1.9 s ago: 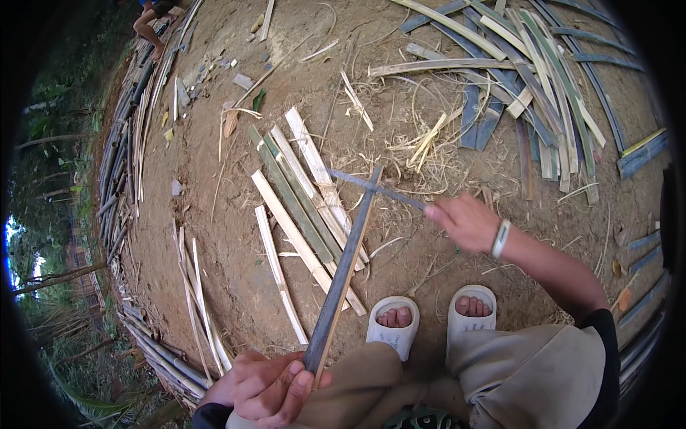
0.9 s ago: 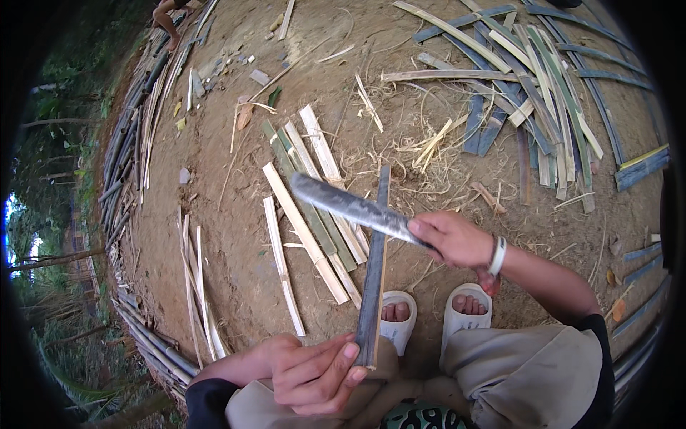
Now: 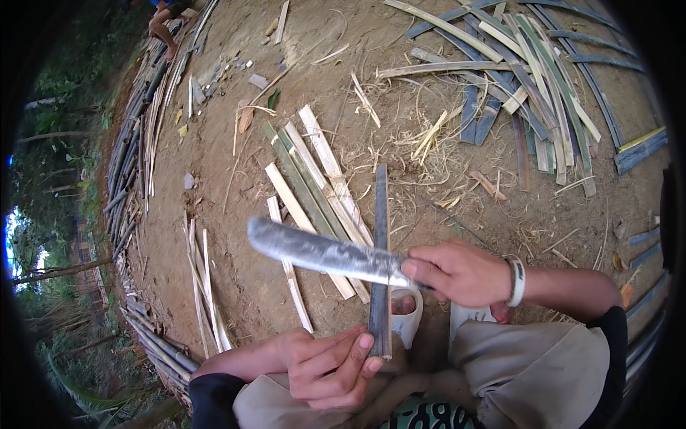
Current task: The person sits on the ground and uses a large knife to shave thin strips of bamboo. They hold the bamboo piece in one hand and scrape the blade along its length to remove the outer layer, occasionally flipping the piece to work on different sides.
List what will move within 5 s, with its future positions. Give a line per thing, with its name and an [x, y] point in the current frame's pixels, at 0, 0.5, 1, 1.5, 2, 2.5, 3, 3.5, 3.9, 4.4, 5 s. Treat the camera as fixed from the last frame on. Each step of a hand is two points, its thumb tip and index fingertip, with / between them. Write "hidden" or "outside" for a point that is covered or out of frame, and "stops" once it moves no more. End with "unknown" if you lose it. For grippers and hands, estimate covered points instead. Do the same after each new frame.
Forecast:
large steel machete with reddish handle: [348, 260] [326, 287] [315, 281] [358, 188] [393, 164] [325, 283] [352, 232] [400, 165] [411, 167] [436, 189] [439, 185]
dark gray-skinned bamboo strip: [382, 263] [368, 254] [364, 245] [376, 264] [359, 258] [346, 248] [352, 251] [349, 246] [346, 244] [415, 227] [404, 197]
left hand: [372, 356]/[363, 359] [358, 335]/[357, 345] [344, 321]/[351, 334] [362, 347]/[363, 349] [327, 358]/[350, 360] [300, 349]/[318, 351] [303, 364]/[316, 356] [307, 361]/[316, 348] [297, 377]/[308, 341] [434, 326]/[464, 323] [292, 190]/[314, 163]
right hand: [406, 258]/[421, 275] [398, 296]/[423, 309] [392, 294]/[417, 314] [407, 204]/[417, 238] [415, 179]/[416, 180] [408, 270]/[385, 259] [418, 230]/[408, 221] [440, 182]/[433, 170] [450, 188]/[445, 176] [443, 218]/[440, 241] [464, 247]/[461, 235]

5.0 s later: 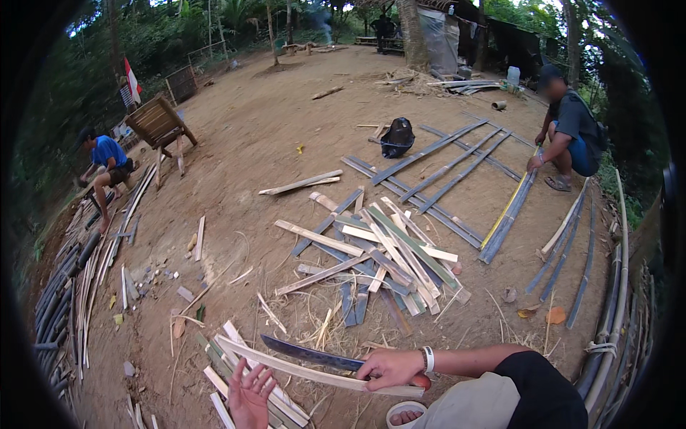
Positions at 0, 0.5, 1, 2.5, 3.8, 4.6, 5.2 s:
large steel machete with reddish handle: [332, 360] [299, 377] [315, 377] [314, 359] [404, 230] [369, 282] [333, 355]
dark gray-skinned bamboo strip: [311, 374] [274, 402] [275, 400] [305, 397] hidden hidden hidden
wide bamboo strip with green skin and pale inner face: [220, 384] [220, 384] [220, 384] [220, 384] [244, 417] [218, 368] [275, 385]
left hand: [235, 381]/[244, 364] [220, 390]/[223, 382] [289, 428]/[281, 413] [368, 425]/[360, 411] [243, 397]/[233, 402] [190, 381]/[192, 373] [264, 420]/[259, 408]
right hand: [365, 390]/[362, 384] [350, 395]/[331, 379] [355, 393]/[352, 384] [334, 383]/[338, 387] [416, 248]/[419, 240] [390, 307]/[391, 295] [362, 368]/[364, 363]

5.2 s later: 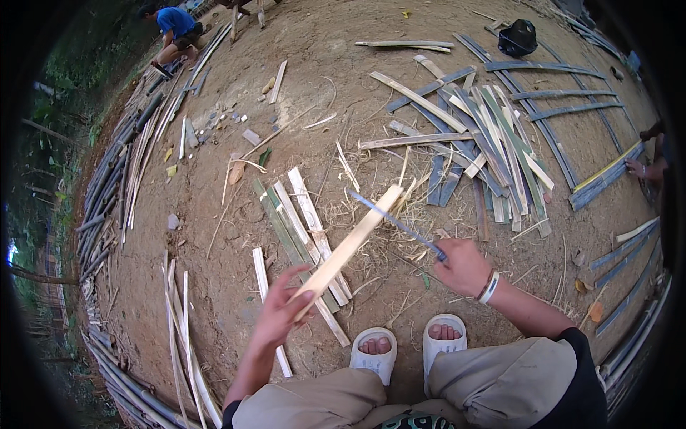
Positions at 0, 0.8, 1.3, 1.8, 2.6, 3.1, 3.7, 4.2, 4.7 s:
large steel machete with reddish handle: [413, 233] [339, 313] [319, 338] [315, 331] [326, 312] [318, 328] [348, 271] [364, 260] [358, 277]
wide bamboo strip with green skin and pale inner face: [345, 252] [354, 284] [354, 286] [355, 288] [350, 290] [343, 292] [355, 295] [361, 290] [347, 294]
left hand: [312, 292]/[311, 275] [338, 377]/[341, 344] [347, 378]/[350, 341] [352, 372]/[354, 342] [338, 375]/[334, 344] [325, 385]/[322, 354] [338, 384]/[340, 356] [341, 379]/[345, 350] [319, 376]/[324, 351]
right hand: [438, 259]/[442, 254] [399, 326]/[399, 312] [396, 330]/[393, 319] [393, 320]/[395, 306] [400, 309]/[401, 295] [392, 325]/[391, 309] [396, 291]/[395, 278] [410, 273]/[407, 258] [404, 278]/[402, 269]

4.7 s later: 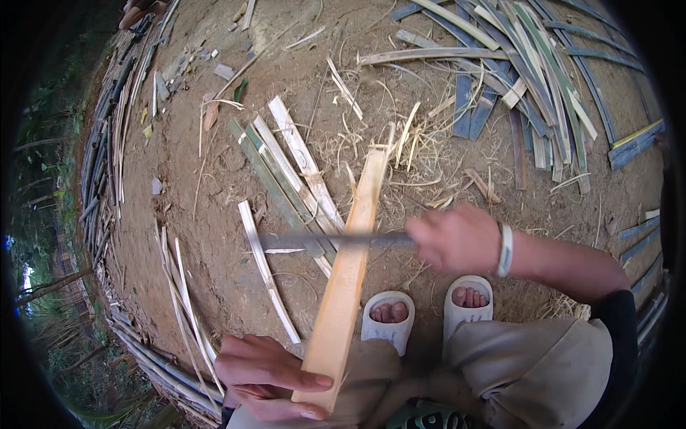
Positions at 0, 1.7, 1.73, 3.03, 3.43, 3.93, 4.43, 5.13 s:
large steel machete with reddish handle: [362, 239] [394, 196] [382, 207] [413, 172] [412, 197] [367, 177] [422, 118] [378, 203]
wide bamboo strip with green skin and pale inner face: [346, 279] [329, 264] [329, 264] [307, 310] [380, 248] [342, 240] [277, 215] [346, 266]
left hand: [315, 411]/[318, 379] [266, 404]/[275, 373] [267, 403]/[275, 373] outside/[286, 409] [435, 387]/[440, 373] [175, 167]/[219, 122] [168, 261]/[175, 211] outside/[300, 390]
right hand: [423, 240]/[420, 227] [437, 209]/[437, 196] [439, 205]/[439, 192] [414, 213]/[417, 218] [408, 285]/[406, 251] [416, 285]/[399, 244] [446, 191]/[444, 166] [419, 245]/[417, 227]

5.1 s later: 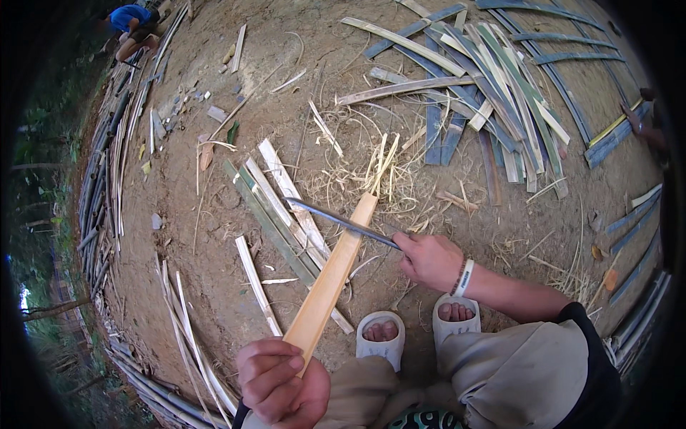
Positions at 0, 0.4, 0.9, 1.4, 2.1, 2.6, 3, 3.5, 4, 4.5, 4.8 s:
large steel machete with reddish handle: [362, 231] [347, 250] [385, 216] [408, 209] [394, 221] [397, 228] [392, 218] [341, 235] [326, 284] [369, 226] [372, 211]
wide bamboo strip with green skin and pale inner face: [329, 282] [330, 275] [327, 278] [314, 282] [314, 269] [297, 271] [308, 263] [303, 263] [329, 265] [339, 270] [340, 268]
left hand: outside/[295, 384] outside/[295, 380] [274, 419]/[287, 372] [272, 394]/[281, 358] [232, 381]/[261, 355] [238, 348]/[241, 334] [264, 329]/[249, 326] [269, 316]/[249, 325] [301, 338]/[284, 356] [320, 375]/[312, 380] [322, 357]/[312, 377]
right hand: [402, 265]/[399, 249] [403, 258]/[396, 242] [423, 240]/[419, 228] [440, 240]/[436, 226] [425, 262]/[425, 247] [437, 258]/[438, 244] [424, 260]/[424, 247] [395, 279]/[393, 259] [408, 289]/[399, 272] [422, 243]/[414, 234] [423, 225]/[417, 219]

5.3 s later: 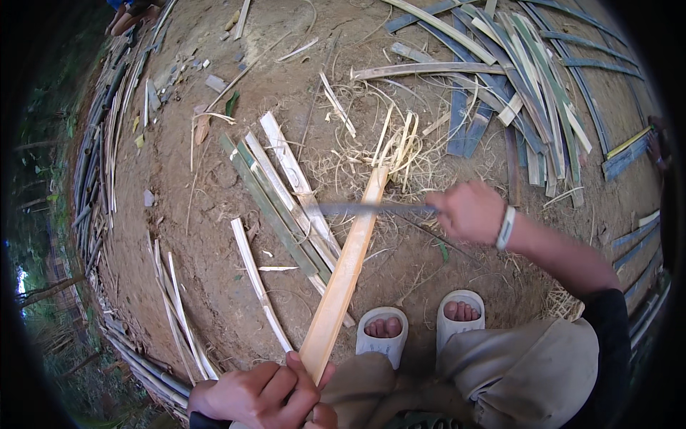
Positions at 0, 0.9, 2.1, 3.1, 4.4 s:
large steel machete with reddish handle: [388, 209] [306, 280] [388, 181] [344, 289] [412, 168]
wide bamboo strip with green skin and pale inner face: [344, 279] [314, 271] [305, 284] [337, 281] [312, 279]
left hand: [310, 389]/[308, 402] [264, 350]/[244, 349] [265, 360]/[230, 348] [302, 375]/[290, 378] [279, 363]/[252, 346]
right hand: [448, 211]/[441, 201] [398, 285]/[388, 269] [425, 221]/[420, 207] [434, 267]/[421, 256] [446, 197]/[445, 191]

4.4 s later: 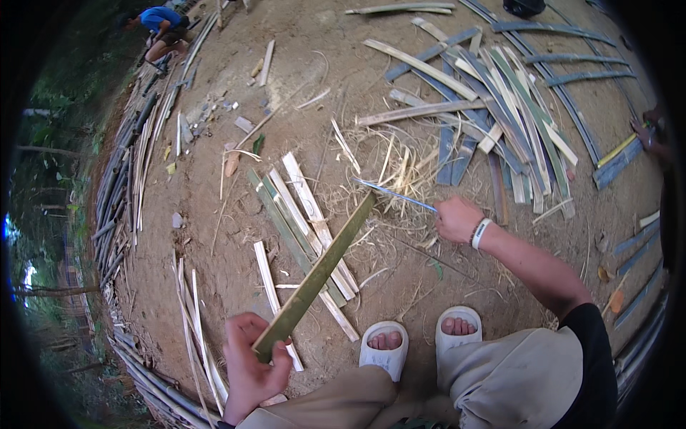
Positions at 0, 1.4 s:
wide bamboo strip with green skin and pale inner face: [317, 277] [299, 280]
left hand: [283, 345]/[263, 326] [234, 299]/[219, 291]
right hand: [439, 223]/[440, 218] [439, 240]/[426, 237]

